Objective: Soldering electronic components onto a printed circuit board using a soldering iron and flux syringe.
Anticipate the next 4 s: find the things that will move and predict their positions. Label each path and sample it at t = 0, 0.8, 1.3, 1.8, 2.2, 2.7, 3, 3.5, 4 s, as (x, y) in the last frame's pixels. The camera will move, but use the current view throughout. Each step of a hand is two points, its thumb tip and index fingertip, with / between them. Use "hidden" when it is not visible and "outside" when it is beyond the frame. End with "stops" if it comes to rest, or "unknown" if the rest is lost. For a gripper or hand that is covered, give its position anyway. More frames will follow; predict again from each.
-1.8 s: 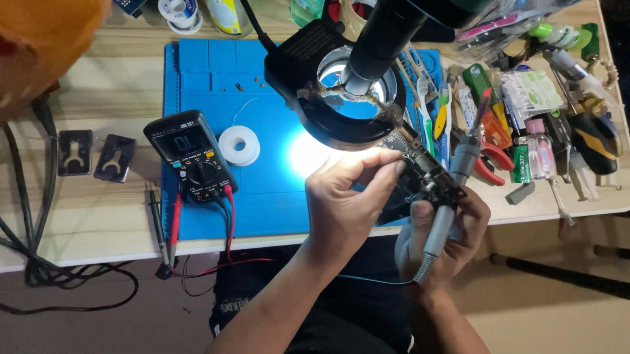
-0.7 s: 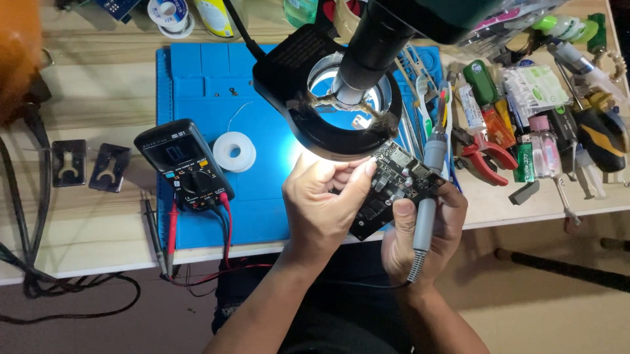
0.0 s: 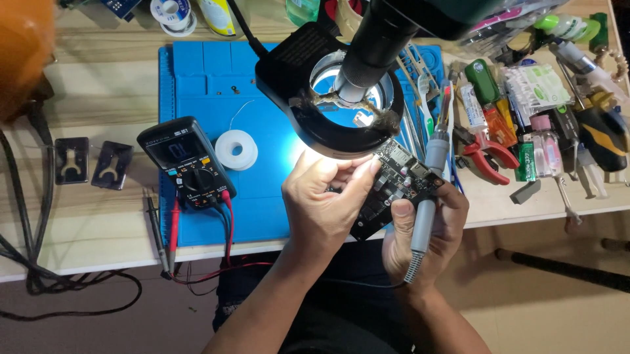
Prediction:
black circuit board: (389, 185) (413, 188) (434, 187) (427, 190) (408, 192) (391, 191) (380, 192) (375, 195) (374, 194)
gray soldering iron: (431, 183) (458, 193) (488, 199) (487, 205) (473, 207) (444, 205) (416, 207) (399, 208) (392, 208)
left hand: (374, 166)/(369, 158) (397, 178)/(396, 165) (419, 185)/(420, 172) (414, 186)/(417, 179) (396, 186)/(399, 187) (378, 182)/(380, 175) (364, 185)/(365, 176) (352, 188)/(352, 177) (333, 186)/(342, 183)
right hand: (401, 204)/(432, 186) (419, 219)/(455, 210) (439, 227)/(473, 222) (434, 228)/(456, 229) (416, 236)/(431, 233) (391, 232)/(395, 225) (379, 235)/(373, 227) (368, 227)/(357, 226) (367, 225)/(351, 225)

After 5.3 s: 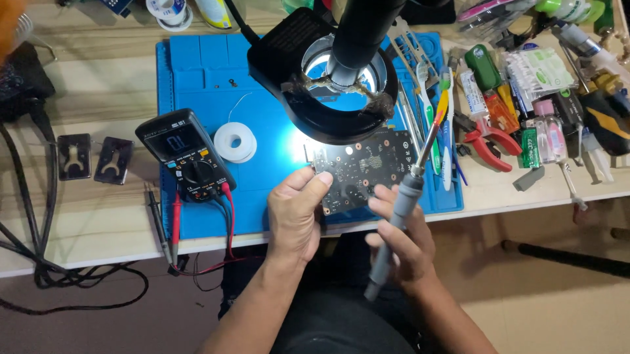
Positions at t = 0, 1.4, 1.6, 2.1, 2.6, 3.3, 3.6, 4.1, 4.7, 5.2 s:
gray soldering iron: (406, 200) (395, 207) (395, 207) (395, 208) (394, 207) (394, 204) (395, 204) (395, 206) (394, 205) (402, 185)
left hand: (343, 172)/(332, 175) (325, 165)/(319, 166) (323, 166)/(319, 164) (322, 168)/(319, 162) (321, 165)/(319, 157) (319, 169)/(319, 162) (318, 171)/(319, 165) (316, 173)/(317, 165) stops
right hand: (364, 240)/(375, 222) (407, 220)/(402, 209) (405, 221)/(400, 210) (405, 221)/(400, 210) (403, 220)/(399, 210) (403, 216)/(397, 208) (403, 216)/(396, 208) (402, 217)/(396, 209) (401, 218)/(394, 208) (390, 224)/(398, 202)

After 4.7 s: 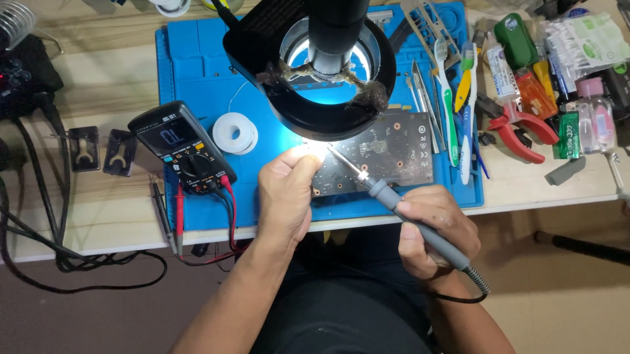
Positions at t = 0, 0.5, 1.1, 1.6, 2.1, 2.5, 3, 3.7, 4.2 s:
black circuit board: (370, 152) (368, 153) (361, 158) (367, 160) (387, 162) (401, 167) (414, 166) (389, 167) (380, 163)
gray soldering iron: (398, 205) (407, 181) (373, 174) (393, 173) (438, 177) (461, 181) (470, 182) (436, 175) (428, 168)
left hand: (316, 166)/(318, 155) (317, 165)/(318, 154) (326, 163)/(326, 154) (320, 155)/(339, 151) (381, 150)/(381, 134) (386, 163)/(381, 145) (394, 158)/(389, 143) (372, 142)/(366, 150) (365, 138)/(331, 174)
right hand: (404, 219)/(398, 208) (393, 225)/(403, 200) (348, 196)/(350, 187) (366, 198)/(362, 196) (394, 202)/(400, 204) (405, 217)/(429, 219) (421, 221)/(448, 221) (401, 201)/(435, 192) (396, 194)/(428, 184)

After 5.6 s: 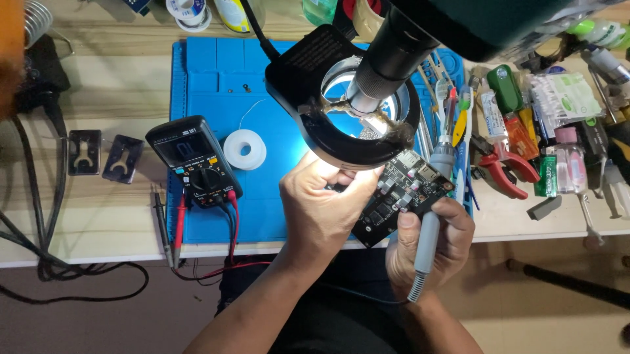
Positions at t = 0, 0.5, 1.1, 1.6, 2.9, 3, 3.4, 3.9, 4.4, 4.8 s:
black circuit board: (396, 190) (392, 191) (416, 190) (439, 188) (413, 187) (407, 184) (400, 189) (377, 189) (368, 188) (364, 185)
gray soldering iron: (436, 197) (435, 198) (456, 201) (482, 207) (457, 211) (452, 211) (443, 219) (401, 217) (387, 212) (385, 209)
left hand: (376, 162)/(354, 188) (378, 164)/(368, 172) (400, 173)/(399, 160) (425, 179)/(420, 169) (419, 220)/(404, 178) (418, 227)/(399, 179) (411, 233)/(387, 179) (359, 201)/(351, 177) (347, 193)/(341, 172) (338, 188)/(337, 167)
right hand: (407, 216)/(439, 208) (404, 218)/(434, 213) (419, 227)/(449, 225) (439, 237)/(466, 240) (404, 237)/(428, 243) (402, 236)/(423, 244) (394, 249)/(408, 243) (369, 239)/(373, 234) (359, 229)/(358, 228) (353, 233)/(353, 224)

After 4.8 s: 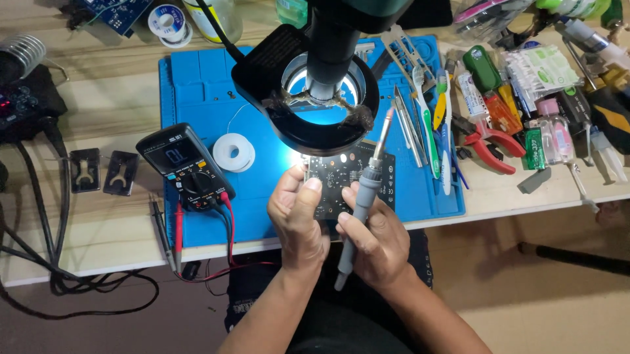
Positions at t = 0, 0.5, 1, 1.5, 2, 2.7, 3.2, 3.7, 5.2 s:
black circuit board: (345, 177) (336, 162) (338, 155) (339, 153) stops
gray soldering iron: (365, 198) (382, 215) (382, 209) (379, 206) (380, 205) stops
left hand: (320, 182)/(318, 163) (298, 166)/(310, 150) (299, 161)/(309, 153) (301, 160)/(310, 155) (304, 157)/(306, 159) (304, 157)/(311, 147) (304, 158)/(309, 156) stops
right hand: (337, 224)/(335, 215) (381, 257)/(382, 233) (399, 227)/(388, 213) (396, 220)/(386, 207) (396, 219)/(388, 207) stops

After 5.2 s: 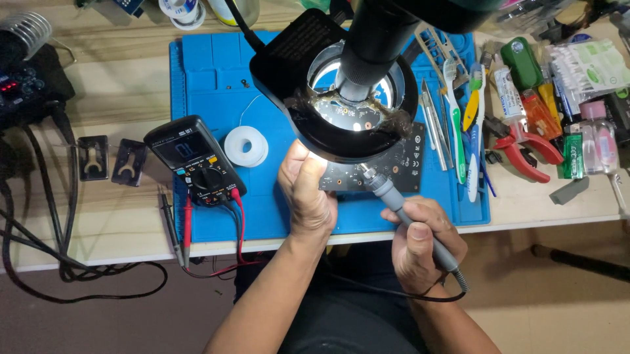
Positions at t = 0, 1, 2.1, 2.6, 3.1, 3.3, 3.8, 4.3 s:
left hand: (324, 159)/(327, 159) (322, 159)/(329, 154) (326, 159)/(333, 146) (324, 161)/(322, 165) (325, 158)/(329, 153) stops

